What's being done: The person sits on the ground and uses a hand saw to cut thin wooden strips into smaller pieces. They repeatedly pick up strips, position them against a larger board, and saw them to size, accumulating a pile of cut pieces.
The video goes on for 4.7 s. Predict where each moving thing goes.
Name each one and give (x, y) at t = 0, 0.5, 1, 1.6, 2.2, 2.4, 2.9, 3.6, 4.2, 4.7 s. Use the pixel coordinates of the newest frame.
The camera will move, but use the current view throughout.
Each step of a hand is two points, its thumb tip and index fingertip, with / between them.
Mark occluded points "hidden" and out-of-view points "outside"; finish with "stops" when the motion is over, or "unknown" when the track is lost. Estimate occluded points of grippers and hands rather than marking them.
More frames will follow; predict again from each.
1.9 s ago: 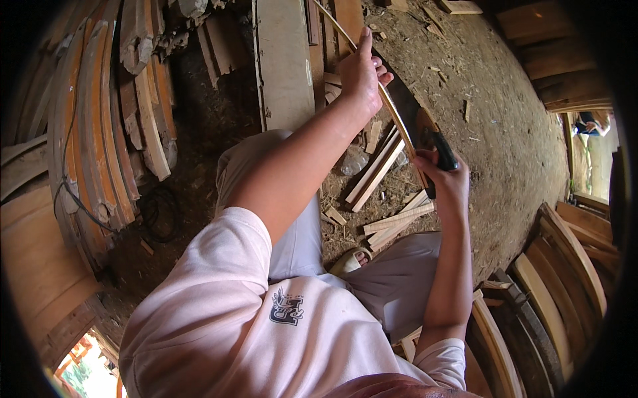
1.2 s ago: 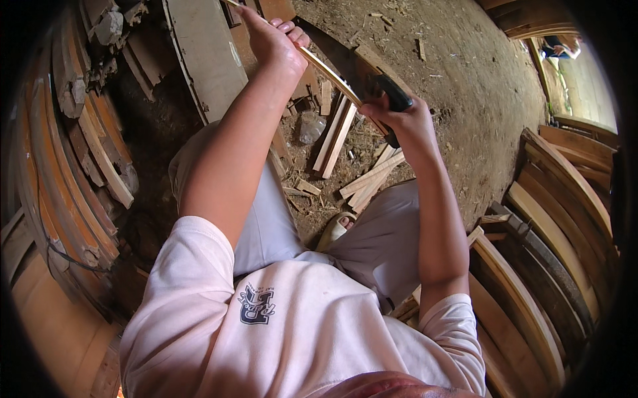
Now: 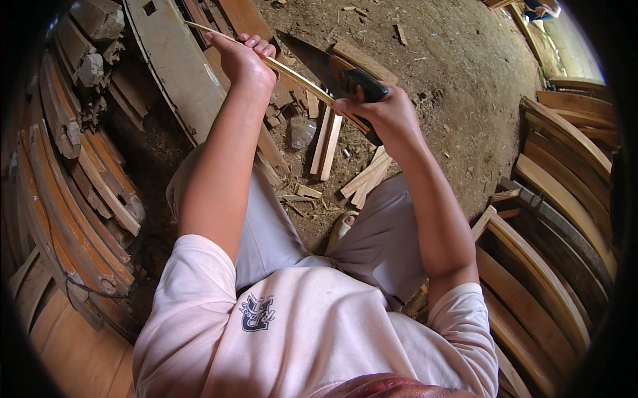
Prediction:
hand saw with black handle: (334, 72) (334, 72) (334, 75) (336, 76) (343, 79) (340, 75) (344, 75) stops
long thin curved wooden strip: (284, 70) (283, 68) (282, 68) (282, 67) (291, 63) (285, 53) (282, 44) (286, 46) (291, 50) (295, 50)
shorter thin wooden strip: (307, 85) (306, 83) (305, 82) (306, 82) (313, 79) (308, 72) (306, 63) (310, 65) (313, 69) (317, 69)
left hand: (204, 35)/(243, 41) (206, 34)/(243, 42) (206, 33)/(241, 41) (209, 31)/(243, 40) (218, 21)/(256, 33) (229, 12)/(257, 27) (247, 3)/(261, 20) (249, 2)/(263, 23) outside/(270, 17) outside/(269, 21)
right hand: (334, 104)/(363, 107) (337, 104)/(353, 103) (336, 107)/(362, 107) (341, 115)/(349, 102) (347, 114)/(365, 105) (352, 115)/(372, 101) (356, 110)/(371, 95) (358, 112)/(375, 98) stops

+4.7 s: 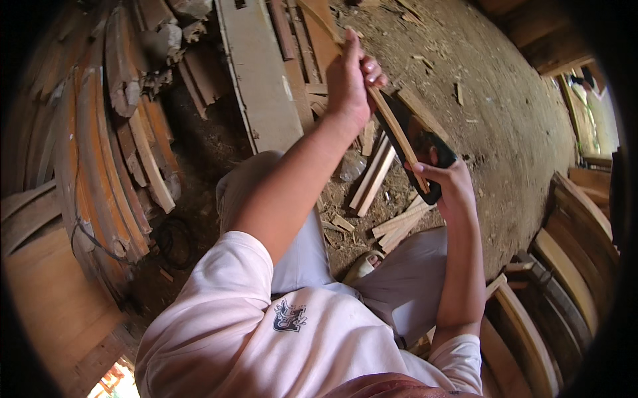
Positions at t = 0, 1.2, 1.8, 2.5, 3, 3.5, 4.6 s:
hand saw with black handle: (413, 129) (495, 124) (420, 90) (420, 115) (419, 126) (414, 118) (405, 112)
long thin curved wooden strip: (375, 94) (342, 92) (372, 100) (368, 88) (357, 77) (352, 69) (345, 94)
shorter thin wooden strip: (390, 116) (301, 112) (320, 118) (319, 108) (307, 104) (315, 94) (299, 116)
left hand: (349, 31)/(357, 59) (372, 85)/(350, 81) (385, 102)/(377, 96) (375, 86)/(368, 84) (361, 77)/(356, 76) (352, 80)/(344, 78) (355, 88)/(351, 92)
right hand: (413, 167)/(426, 154) (482, 172)/(482, 191) (431, 160)/(434, 164) (429, 193)/(435, 199) (432, 203)/(440, 208) (427, 187)/(432, 185) (422, 186)/(428, 192)

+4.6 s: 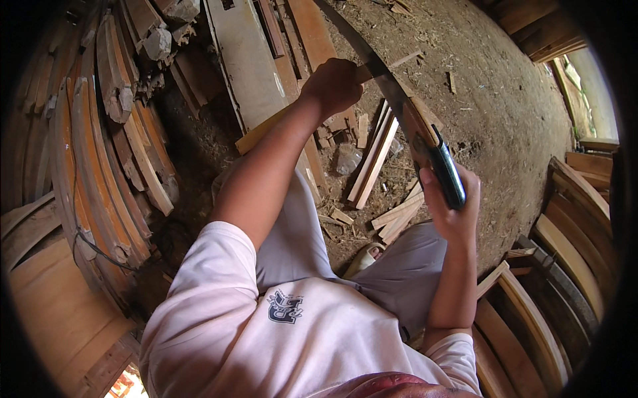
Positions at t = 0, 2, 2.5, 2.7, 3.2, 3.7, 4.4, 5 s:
hand saw with black handle: (399, 101) (500, 113) (483, 119) (482, 118) (493, 130) (520, 156) (460, 111) (459, 114)
long thin curved wooden strip: (339, 88) (384, 116) (395, 140) (396, 140) (416, 142) (450, 143) (363, 112) (281, 97)
shorter thin wooden strip: (294, 110) (326, 120) (336, 138) (338, 136) (371, 86) (404, 204) hidden hidden
left hand: (349, 81)/(345, 85) (384, 124)/(379, 115) (405, 157)/(389, 136) (413, 165)/(394, 136) (452, 111)/(421, 92) (425, 186)/(411, 165) (361, 124)/(349, 108) (296, 98)/(298, 81)
right hand: (419, 174)/(425, 180) (478, 139)/(480, 146) (474, 141)/(477, 145) (472, 140)/(473, 146) (482, 147)/(482, 149) (507, 163)/(510, 172) (466, 129)/(460, 133) (478, 135)/(470, 137)

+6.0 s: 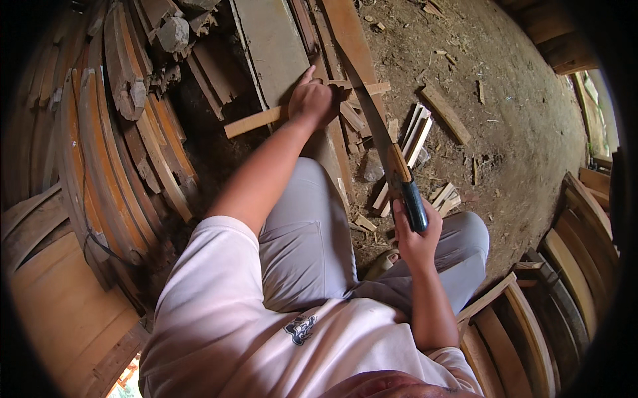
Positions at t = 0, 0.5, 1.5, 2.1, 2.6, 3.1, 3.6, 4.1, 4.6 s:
hand saw with black handle: (384, 142) (386, 142) (373, 137) (369, 135) (375, 136) (376, 146) (375, 145) (378, 141) (374, 138)
left hand: (322, 93)/(323, 100) (329, 95)/(329, 100) (333, 89)/(330, 92) (320, 86)/(314, 90) (336, 85)/(327, 92) (324, 89)/(317, 92) (315, 84)/(313, 89) (329, 90)/(321, 93) (328, 83)/(330, 78)
right hand: (394, 206)/(399, 209) (400, 209)/(402, 212) (385, 200)/(386, 197) (383, 202)/(382, 200) (386, 203)/(386, 202) (393, 211)/(392, 210) (392, 208)/(391, 206) (391, 206)/(391, 202) (385, 204)/(385, 201)

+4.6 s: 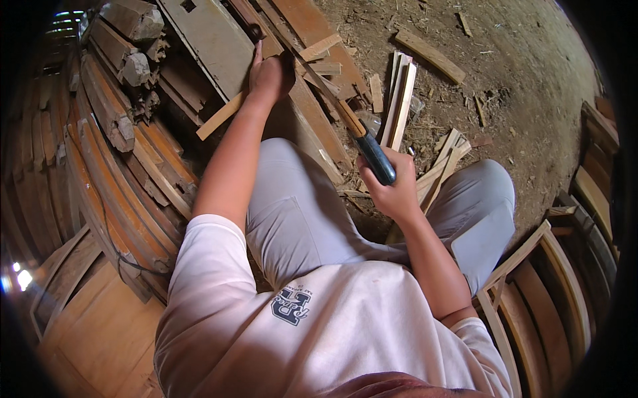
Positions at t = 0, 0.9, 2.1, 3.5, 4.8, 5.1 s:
hand saw with black handle: (335, 101) (341, 99) (360, 118) (346, 105) (371, 133) (365, 147)
left hand: (289, 60)/(291, 55) (280, 65)/(282, 71) (285, 62)/(289, 68) (299, 58)/(301, 59) (288, 67)/(289, 73) (284, 72)/(285, 75)
right hand: (365, 169)/(365, 165) (378, 168)/(376, 163) (406, 199)/(404, 192) (378, 171)/(379, 171) (411, 207)/(410, 202) (403, 221)/(402, 217)

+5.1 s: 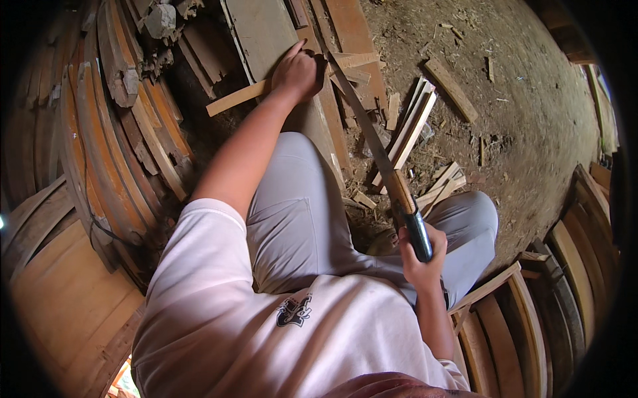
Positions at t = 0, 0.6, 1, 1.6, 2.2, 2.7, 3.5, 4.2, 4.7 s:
hand saw with black handle: (384, 164) (379, 161) (371, 143) (376, 135) (365, 102) (323, 178) (391, 164) (484, 166) (470, 152)
long thin curved wooden strip: (293, 78) (291, 79) (294, 79) (296, 78) (297, 78) (249, 92) (299, 75) (285, 85) (285, 85)
left hand: (314, 67)/(312, 69) (310, 67)/(309, 72) (315, 69)/(311, 73) (320, 66)/(317, 72) (327, 66)/(327, 68) (297, 58)/(297, 66) (331, 60)/(322, 59) unknown
right hand: (405, 241)/(404, 237) (395, 239)/(396, 236) (384, 215)/(386, 212) (393, 202)/(392, 202) (380, 172)/(380, 171) (359, 206)/(364, 199) (397, 232)/(399, 227) (484, 230)/(479, 228) (475, 217)/(470, 226)

